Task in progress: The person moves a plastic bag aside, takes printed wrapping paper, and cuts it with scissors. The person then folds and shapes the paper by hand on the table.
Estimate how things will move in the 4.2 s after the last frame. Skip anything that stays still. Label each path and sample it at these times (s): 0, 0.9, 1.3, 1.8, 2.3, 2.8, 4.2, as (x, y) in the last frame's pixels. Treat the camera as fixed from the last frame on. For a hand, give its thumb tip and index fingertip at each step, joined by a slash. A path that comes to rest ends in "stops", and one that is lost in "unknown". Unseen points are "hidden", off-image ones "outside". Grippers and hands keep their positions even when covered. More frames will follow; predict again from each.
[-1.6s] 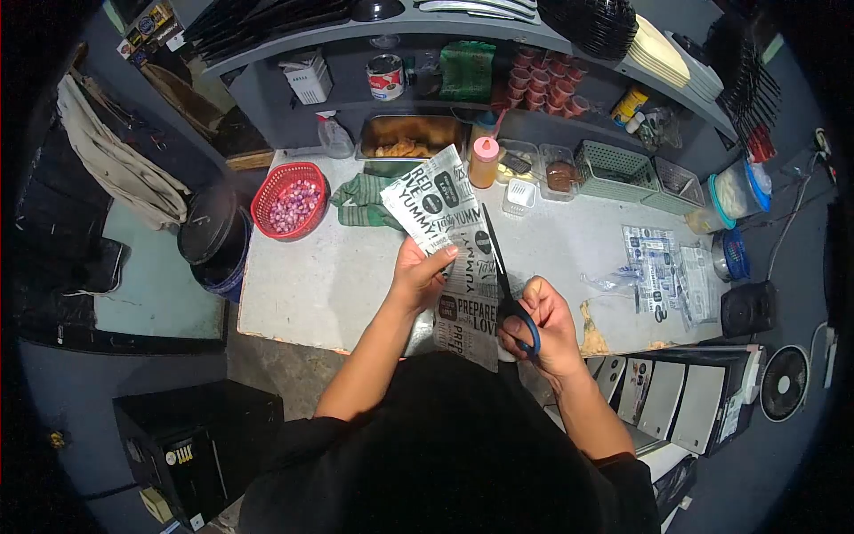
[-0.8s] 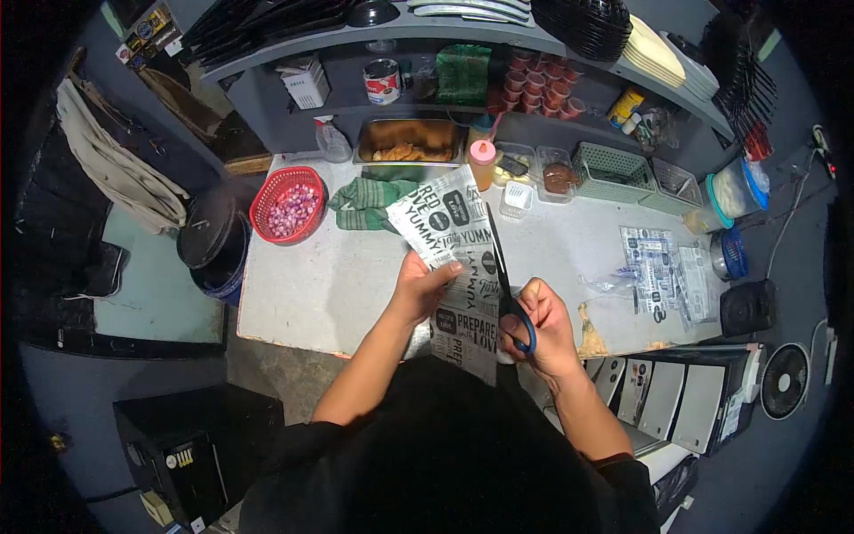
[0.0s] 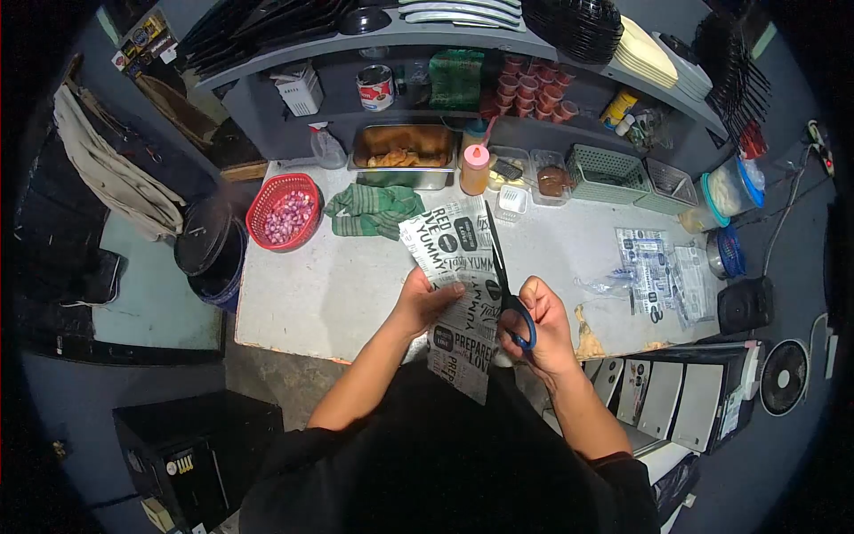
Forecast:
blue-handled scissors: (504, 284) (508, 268) (535, 260) (516, 293) stops
narrow printed wrapping paper: (460, 287) (461, 290) (449, 275) (448, 287) (458, 291) (470, 305) (475, 271)
left hand: (462, 287)/(463, 261) (464, 290)/(465, 261) (441, 278)/(438, 257) (436, 288)/(437, 263) (441, 301)/(438, 292) (437, 279)/(443, 273) (446, 251)/(452, 239)
right hand: (500, 319)/(531, 307) (510, 290)/(535, 293) (531, 276)/(546, 275) (492, 286)/(487, 285) (478, 296)/(481, 297) (502, 284)/(499, 278) (503, 264)/(498, 251)

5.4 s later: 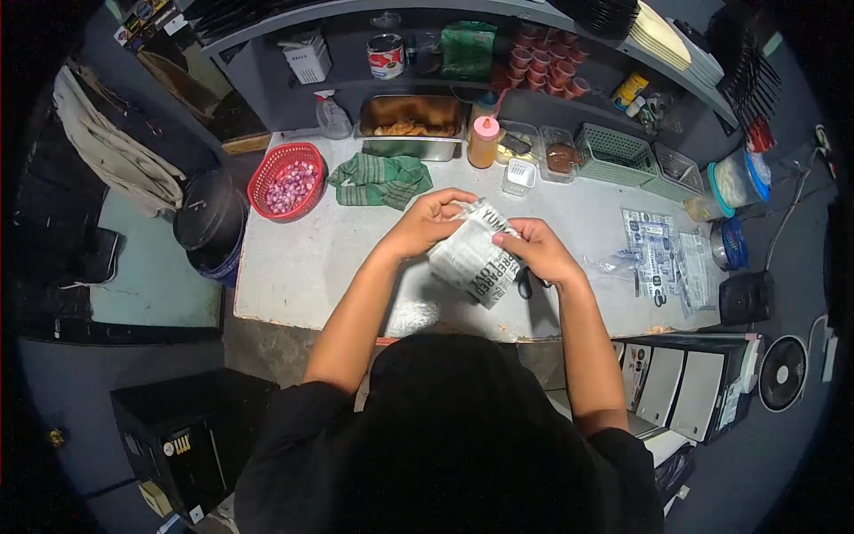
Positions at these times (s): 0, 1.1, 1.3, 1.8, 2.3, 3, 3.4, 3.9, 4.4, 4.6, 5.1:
blue-handled scissors: (524, 278) (524, 278) (524, 278) (524, 278) (524, 278) (524, 278) (524, 278) (524, 278) (540, 257) (542, 259) (523, 267)
narrow printed wrapping paper: (476, 252) (476, 252) (477, 264) (473, 258) (470, 263) (475, 286) (477, 269) (473, 255) (449, 249) (444, 237) (432, 214)
left hand: (467, 230)/(481, 207) (461, 264)/(462, 254) (457, 274)/(460, 264) (458, 268)/(458, 260) (463, 255)/(452, 233) (473, 257)/(474, 255) (460, 250)/(462, 251) (454, 254)/(467, 250) (438, 253)/(440, 244) (435, 239)/(440, 230) (424, 225)/(427, 213)
right hand: (493, 245)/(486, 246) (491, 270)/(491, 259) (487, 274)/(488, 262) (483, 266)/(483, 259) (481, 263)/(479, 254) (484, 274)/(482, 264) (499, 268)/(494, 272) (508, 253)/(499, 254) (529, 291)/(543, 272) (533, 287)/(544, 272) (521, 296)/(509, 281)

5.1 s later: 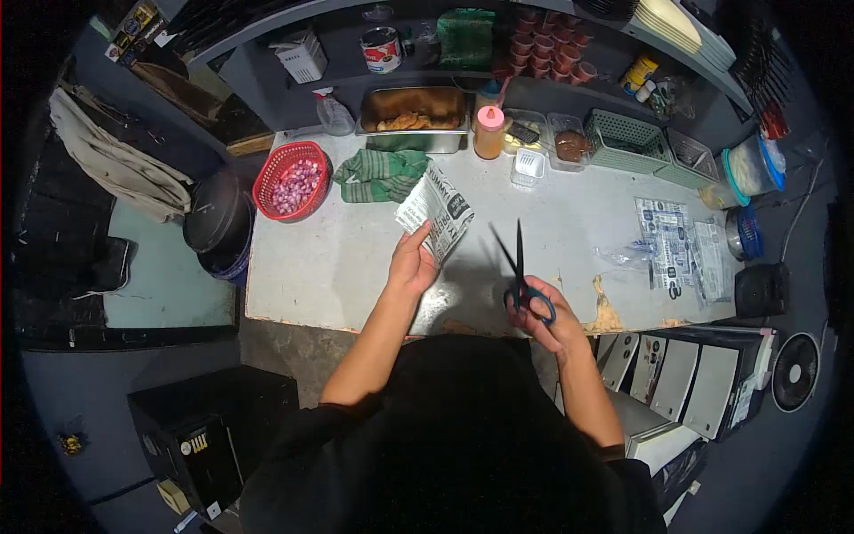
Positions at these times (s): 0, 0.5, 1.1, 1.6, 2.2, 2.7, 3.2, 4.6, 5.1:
blue-handled scissors: (520, 279) (517, 267) (507, 269) (504, 267) (509, 265) (513, 261) (511, 261) (540, 246) (526, 271)
narrow printed wrapping paper: (436, 211) (452, 214) (447, 209) (453, 214) (461, 227) (468, 237) (466, 239) (471, 250) (464, 253)
left hand: (428, 223)/(431, 210) (441, 223)/(445, 206) (436, 219)/(439, 200) (444, 223)/(449, 204) (452, 232)/(457, 214) (461, 243)/(465, 224) (456, 245)/(459, 228) (458, 252)/(461, 239) (453, 255)/(456, 243)
right hand: (528, 297)/(516, 280) (532, 281)/(512, 282) (519, 292)/(510, 289) (513, 294)/(506, 286) (511, 289)/(518, 278) (513, 284)/(534, 277) (513, 281)/(533, 280) (532, 265)/(552, 270) (530, 283)/(541, 276)

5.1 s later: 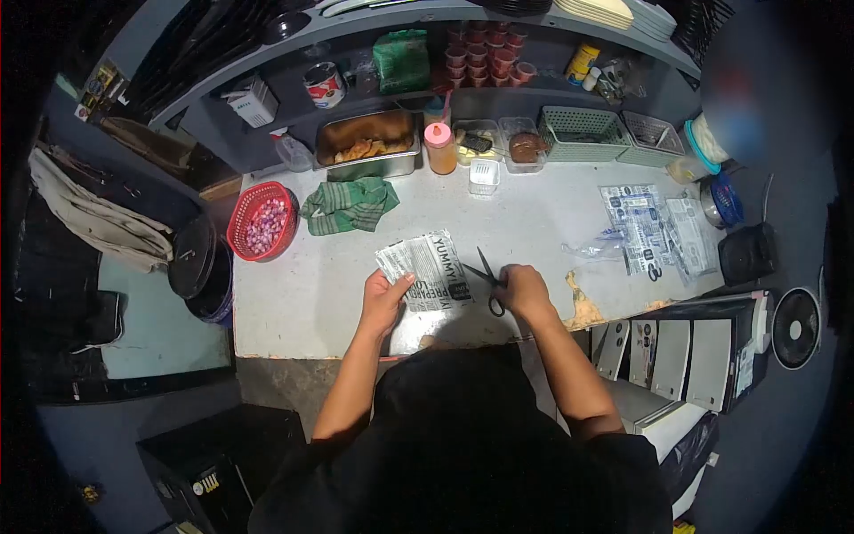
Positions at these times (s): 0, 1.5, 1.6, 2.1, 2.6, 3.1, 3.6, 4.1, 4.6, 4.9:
narrow printed wrapping paper: (426, 271) (649, 330) (700, 355) (742, 366) stops
left hand: (412, 275)/(414, 263) (509, 297)/(512, 293) (523, 293)/(526, 289) (626, 315)/(629, 310) (639, 327)/(637, 324) (585, 316)/(583, 313) (564, 292)/(563, 288) (630, 276)/(624, 268) (638, 262)/(632, 258) (638, 261)/(632, 257)
right hand: (496, 290)/(507, 282) (656, 346)/(654, 350) (700, 372)/(698, 374) (751, 379)/(749, 386) (684, 330)/(690, 320) (646, 265)/(645, 263) (646, 267)/(646, 261) (648, 270)/(649, 257) (651, 267)/(650, 260) (655, 263)/(653, 258)

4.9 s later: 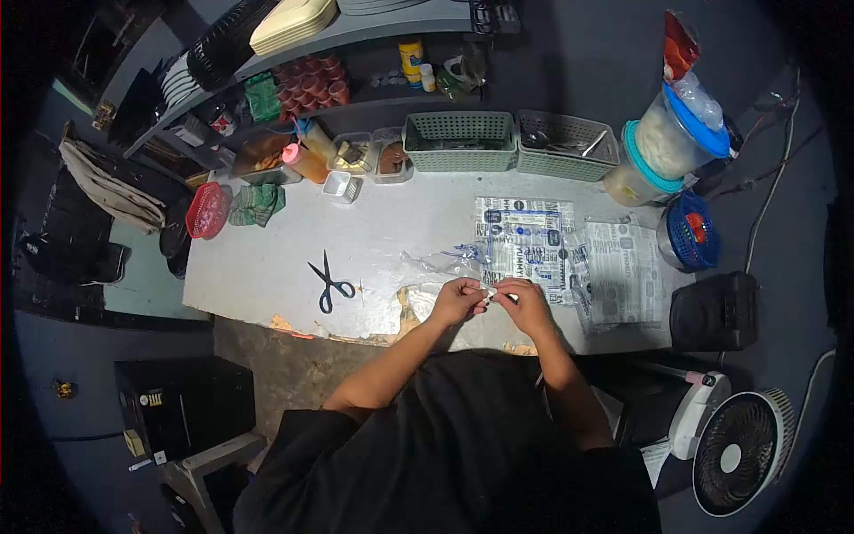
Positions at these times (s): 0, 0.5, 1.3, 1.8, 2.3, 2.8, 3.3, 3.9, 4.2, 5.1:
large printed wrapping paper sheet: (523, 250) (523, 250) (523, 258) (526, 290) (499, 280) (425, 283) (268, 240) (239, 253) (198, 229) (190, 219)
left hand: (484, 292)/(481, 286) (484, 286)/(475, 280) (498, 275)/(497, 273) (505, 320)/(513, 276) (459, 310)/(474, 262) (386, 283)/(385, 293) (246, 264)/(250, 260) (220, 257)/(219, 251) (188, 247)/(189, 242) (170, 249)/(172, 239)
right hand: (497, 298)/(499, 292) (513, 277)/(517, 277) (507, 301)/(511, 295) (551, 260)/(564, 253) (547, 285)/(536, 275) (465, 271)/(461, 268) (303, 254)/(305, 249) (261, 253)/(265, 245) (219, 252)/(213, 239) (187, 246)/(200, 218)

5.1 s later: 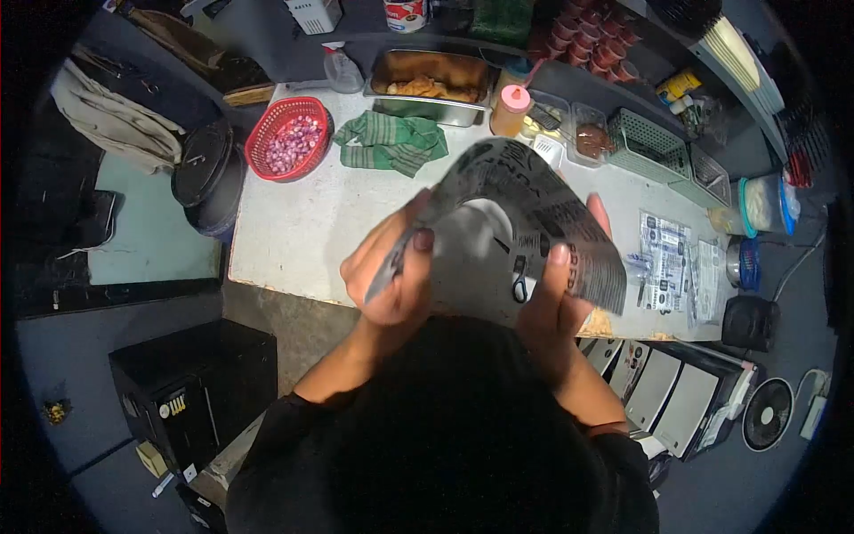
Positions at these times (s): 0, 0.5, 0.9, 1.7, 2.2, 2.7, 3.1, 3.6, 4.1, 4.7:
large printed wrapping paper sheet: (504, 174) (483, 202) (494, 179) (484, 207) (491, 285) (490, 271) (444, 267) (422, 285) (442, 272) (442, 269)
left hand: (417, 228)/(418, 202) (464, 226)/(454, 186) (457, 196)/(458, 164) (449, 233)/(447, 228) (455, 275)/(456, 274) (442, 267)/(445, 260) (376, 254)/(389, 246) (362, 289)/(377, 285) (384, 291)/(395, 284) (402, 262)/(401, 261)
right hand: (555, 247)/(579, 194) (458, 236)/(487, 193) (474, 211)/(509, 169) (503, 236)/(507, 227) (543, 289)/(535, 283) (544, 274)/(535, 268) (520, 266)/(514, 259) (482, 303)/(476, 300) (495, 320)/(490, 302) (486, 275)/(489, 272)

